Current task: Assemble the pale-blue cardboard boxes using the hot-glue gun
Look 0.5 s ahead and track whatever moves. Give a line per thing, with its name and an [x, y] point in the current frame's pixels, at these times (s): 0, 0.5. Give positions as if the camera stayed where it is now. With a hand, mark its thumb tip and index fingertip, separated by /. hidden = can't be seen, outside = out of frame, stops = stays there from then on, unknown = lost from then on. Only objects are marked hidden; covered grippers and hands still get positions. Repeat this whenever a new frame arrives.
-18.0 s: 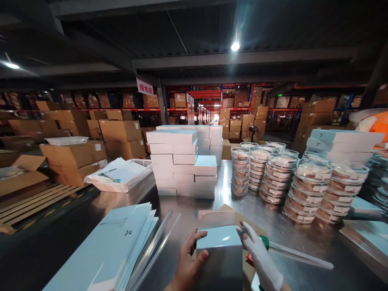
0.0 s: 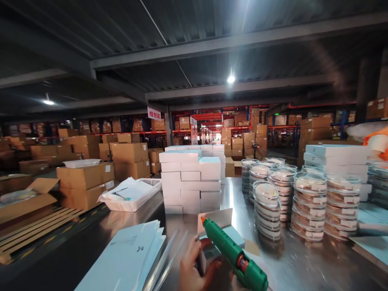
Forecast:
left hand: [216, 261]/[212, 243] [204, 250]/[200, 239]

